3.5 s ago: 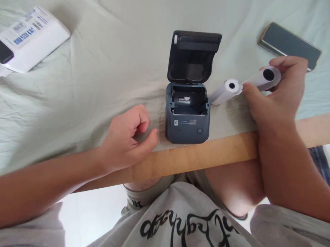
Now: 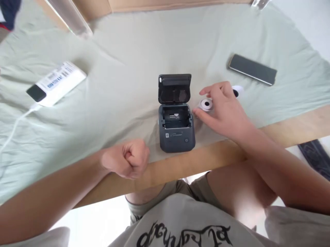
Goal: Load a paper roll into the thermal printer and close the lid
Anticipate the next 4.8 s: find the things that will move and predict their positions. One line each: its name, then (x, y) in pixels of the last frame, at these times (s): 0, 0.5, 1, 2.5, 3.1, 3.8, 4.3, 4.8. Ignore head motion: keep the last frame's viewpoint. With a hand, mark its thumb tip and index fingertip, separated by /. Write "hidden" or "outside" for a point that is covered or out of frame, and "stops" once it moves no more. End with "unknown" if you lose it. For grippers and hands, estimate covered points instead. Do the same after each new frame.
thick white paper roll with small core: (205, 106) (207, 110) (198, 116) (175, 121) hidden hidden hidden (175, 120)
right hand: (192, 112)/(195, 98) (199, 116)/(202, 99) (198, 116)/(195, 110) (193, 107)/(199, 102) (176, 124)/(176, 111) (183, 119)/(181, 108) (180, 130)/(178, 103) (180, 112)/(187, 117)

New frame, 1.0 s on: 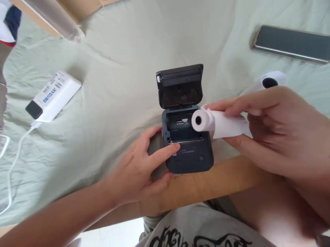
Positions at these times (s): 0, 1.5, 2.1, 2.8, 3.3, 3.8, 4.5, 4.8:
thick white paper roll with small core: (218, 123) (183, 132) hidden hidden hidden (183, 129) (252, 86) (239, 105)
left hand: (163, 165)/(178, 145) (158, 163)/(180, 156) (157, 160)/(176, 142) (158, 160)/(165, 125) (156, 157)/(165, 123) (157, 158)/(165, 127) (154, 157)/(162, 126) (153, 156)/(162, 125)
right hand: (218, 124)/(213, 115) (208, 112)/(219, 102) (185, 133)/(183, 115) (194, 126)/(190, 109) (190, 141)/(186, 103) (190, 118)/(200, 124) (241, 76)/(225, 84) (211, 111)/(227, 111)

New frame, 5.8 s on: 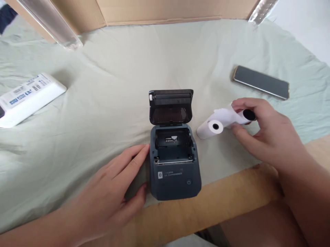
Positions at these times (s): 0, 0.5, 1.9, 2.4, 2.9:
thin white paper roll with wide black core: (241, 116) (236, 117) (203, 148) (178, 136) (177, 148)
right hand: (230, 124)/(229, 106) (228, 128)/(242, 97) (220, 151)/(227, 125) (178, 129)/(182, 150) (181, 150)/(177, 154)

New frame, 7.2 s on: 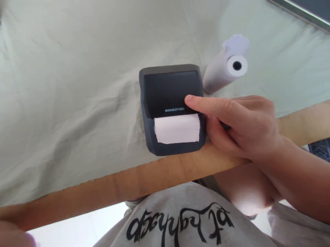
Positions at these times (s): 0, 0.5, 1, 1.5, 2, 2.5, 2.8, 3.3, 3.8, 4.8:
right hand: (217, 113)/(182, 108) (215, 111)/(176, 104) (211, 113)/(179, 105) (209, 113)/(180, 104) (206, 114)/(175, 87) (206, 117)/(174, 84) (208, 116)/(181, 89) (208, 119)/(177, 55) (206, 120)/(175, 72) (214, 88)/(200, 90)

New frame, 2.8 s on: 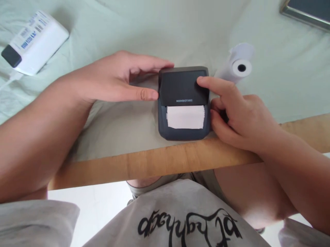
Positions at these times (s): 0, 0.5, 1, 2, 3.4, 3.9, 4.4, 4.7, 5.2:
thin white paper roll with wide black core: hidden hidden hidden (183, 88) hidden (290, 57) (290, 59) (290, 59) (293, 63)
left hand: (161, 96)/(167, 69) (164, 103)/(172, 75) (163, 104)/(171, 74) (167, 97)/(174, 62) (139, 84)/(111, 86) (139, 77)/(115, 82) (158, 82)/(148, 84) (158, 80)/(146, 81) (151, 81)/(138, 82)
right hand: (214, 111)/(191, 85) (214, 114)/(189, 55) (212, 115)/(186, 68) (217, 81)/(207, 85) unknown

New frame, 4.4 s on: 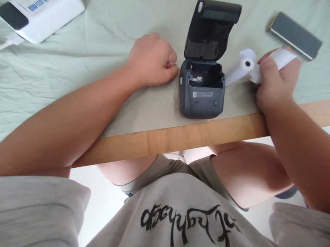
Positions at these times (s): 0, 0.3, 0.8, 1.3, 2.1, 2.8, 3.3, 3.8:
thick white paper roll with small core: (240, 69) (240, 69) (240, 69) (240, 69) (240, 69) (240, 69) (240, 69) (235, 47)
thin white paper roll with wide black core: (273, 61) (272, 62) (272, 65) (271, 66) (277, 60) (266, 62) stops
left hand: (169, 71)/(162, 71) (168, 70)/(160, 68) (162, 69)/(155, 68) (161, 69)/(154, 65) (163, 65)/(158, 66) (163, 68)/(160, 73) (164, 65)/(162, 75) (164, 66)/(160, 73)

